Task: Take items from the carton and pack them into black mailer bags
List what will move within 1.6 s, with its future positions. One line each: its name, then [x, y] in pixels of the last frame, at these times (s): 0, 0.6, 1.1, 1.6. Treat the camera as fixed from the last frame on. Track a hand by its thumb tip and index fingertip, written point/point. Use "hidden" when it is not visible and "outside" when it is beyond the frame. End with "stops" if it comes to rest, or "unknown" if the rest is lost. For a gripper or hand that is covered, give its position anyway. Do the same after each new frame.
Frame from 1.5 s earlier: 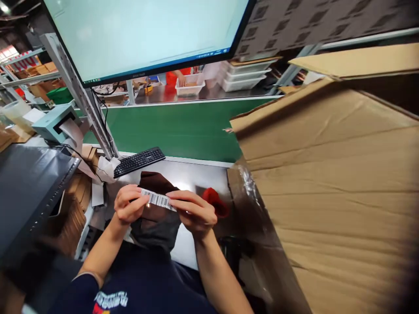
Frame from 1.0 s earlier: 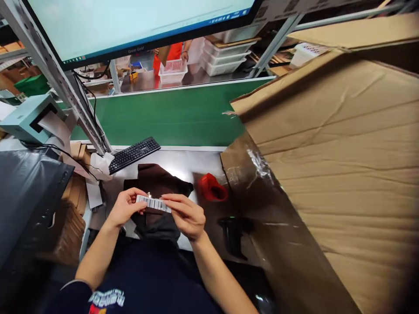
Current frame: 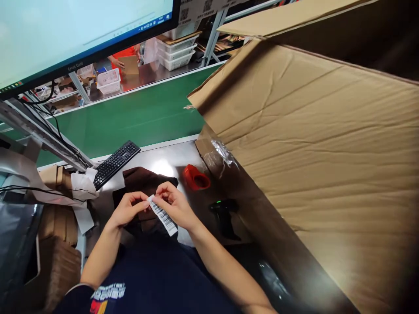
white barcode label: [162, 215] [153, 208] [151, 193] [197, 209]
left hand: [153, 202]/[150, 206] [142, 192]/[142, 197] [148, 194]/[146, 198] [155, 231]/[149, 207]
right hand: [152, 197]/[158, 195] [148, 197]/[149, 190] [154, 189]/[157, 186] [200, 211]/[206, 214]

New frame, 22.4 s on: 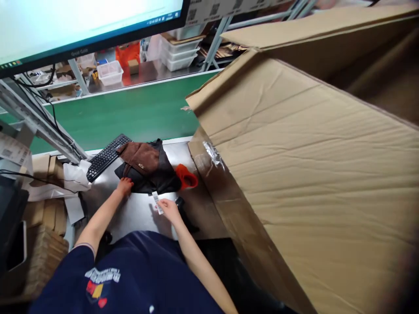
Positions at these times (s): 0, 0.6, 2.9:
white barcode label: [157, 202] [152, 172] hidden
brown and black bag: [147, 167] [153, 170] [147, 178]
left hand: [132, 190]/[136, 187] [157, 158]/[156, 159] [135, 172]/[131, 161]
right hand: [155, 201]/[156, 207] [150, 175]/[148, 179] [152, 185]/[160, 186]

